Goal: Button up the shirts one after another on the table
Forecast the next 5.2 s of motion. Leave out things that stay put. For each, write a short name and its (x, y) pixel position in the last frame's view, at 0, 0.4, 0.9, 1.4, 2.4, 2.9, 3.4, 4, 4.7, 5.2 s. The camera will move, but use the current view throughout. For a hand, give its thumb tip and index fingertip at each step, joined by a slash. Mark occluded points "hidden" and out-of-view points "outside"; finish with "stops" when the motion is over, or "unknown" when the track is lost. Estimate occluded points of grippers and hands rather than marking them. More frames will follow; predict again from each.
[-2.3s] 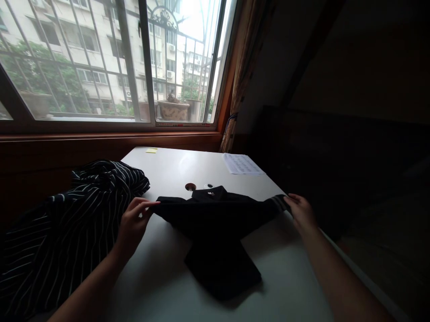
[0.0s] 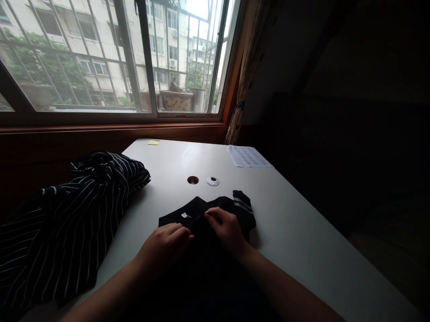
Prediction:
black shirt with striped cuffs: (200, 263) (200, 264) (198, 264) (198, 265) (195, 266) (195, 267) (195, 269) stops
left hand: (189, 236)/(188, 237) (192, 237)/(187, 238) (191, 230)/(187, 234) (190, 231)/(185, 231) (184, 227)/(184, 228) (189, 230)/(184, 225) (191, 230)/(181, 224) (192, 230)/(181, 231) (188, 233)/(186, 230) (183, 231)/(188, 219)
right hand: (207, 216)/(205, 216) (204, 224)/(203, 224) (202, 228)/(204, 215) (196, 238)/(191, 224) (195, 234)/(195, 225) (195, 234)/(194, 225) (196, 235)/(194, 228) (196, 234)/(194, 229) (195, 233)/(197, 232) (202, 225)/(205, 215)

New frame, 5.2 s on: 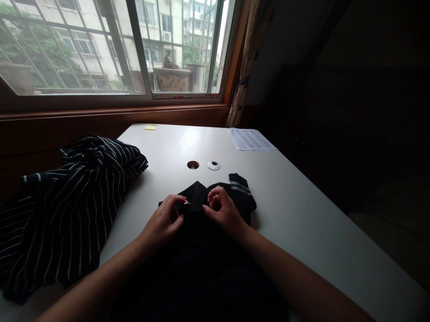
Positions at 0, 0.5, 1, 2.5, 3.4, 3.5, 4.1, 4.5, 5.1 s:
left hand: (184, 216)/(188, 204) (184, 214)/(190, 212) (183, 212)/(186, 211) (175, 206)/(180, 210) (195, 224)/(191, 225) (193, 223)/(191, 225) (190, 223)/(188, 222) stops
right hand: (204, 209)/(206, 199) (208, 205)/(199, 205) (212, 202)/(205, 202) (200, 220)/(188, 211) (199, 218)/(193, 217) (200, 216)/(192, 215) (199, 218)/(195, 217) (197, 221)/(193, 218) (197, 226)/(196, 221)

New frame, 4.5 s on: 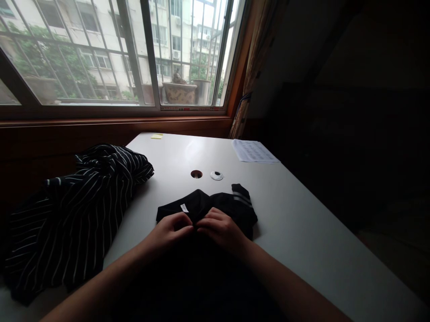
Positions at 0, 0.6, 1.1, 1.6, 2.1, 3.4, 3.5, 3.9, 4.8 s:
right hand: (200, 231)/(196, 227) (200, 235)/(198, 230) (197, 236)/(200, 234) (198, 232)/(201, 231) (203, 224)/(198, 208) (215, 211)/(210, 213) (215, 211)/(210, 213) (203, 233)/(198, 222) (201, 234)/(198, 232)

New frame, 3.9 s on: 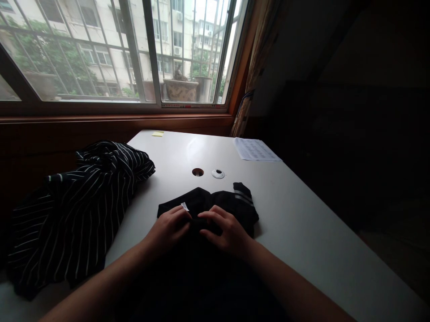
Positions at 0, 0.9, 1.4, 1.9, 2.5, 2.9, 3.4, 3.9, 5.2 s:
left hand: (189, 224)/(192, 225) (191, 231)/(194, 232) (190, 235)/(194, 237) (190, 235)/(195, 236) (191, 235)/(195, 237) (191, 234)/(194, 237) (193, 227)/(196, 231) stops
right hand: (204, 231)/(200, 220) (203, 232)/(200, 230) (206, 231)/(202, 233) (203, 231)/(199, 231) (204, 232)/(202, 235) (207, 233)/(201, 234) (207, 225)/(204, 227) stops

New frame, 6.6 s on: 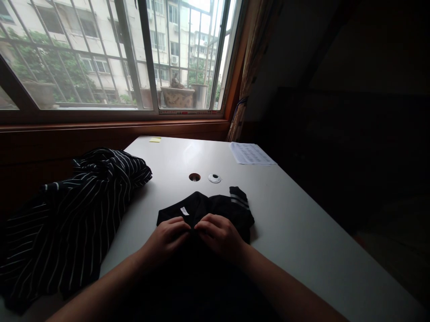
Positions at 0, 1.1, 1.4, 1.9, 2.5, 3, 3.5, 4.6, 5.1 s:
black shirt with striped cuffs: (197, 261) (197, 260) (197, 260) (196, 261) (196, 252) (196, 253) (196, 254) (195, 255) (190, 250)
left hand: (190, 232)/(192, 237) (186, 230)/(190, 232) (184, 227)/(187, 229) (185, 225)/(187, 228) (189, 228)/(191, 230) (189, 228)/(184, 238) (193, 240)/(190, 246) (185, 234)/(182, 241) (168, 207)/(166, 214)
right hand: (200, 232)/(195, 229) (218, 218)/(214, 217) (220, 213)/(217, 210) (203, 240)/(196, 237) (203, 238)/(201, 239) (210, 224)/(206, 223) (211, 223)/(208, 223) (204, 235)/(199, 235) (216, 213)/(215, 207)

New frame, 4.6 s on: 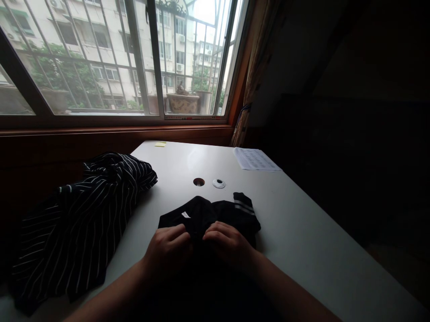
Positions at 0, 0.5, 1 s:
black shirt with striped cuffs: (201, 262) (196, 256) (191, 243)
left hand: (191, 239)/(188, 246) (174, 212)/(172, 219) (166, 206)/(166, 194)
right hand: (209, 241)/(205, 241) (222, 219)/(220, 213) (208, 243)/(208, 228)

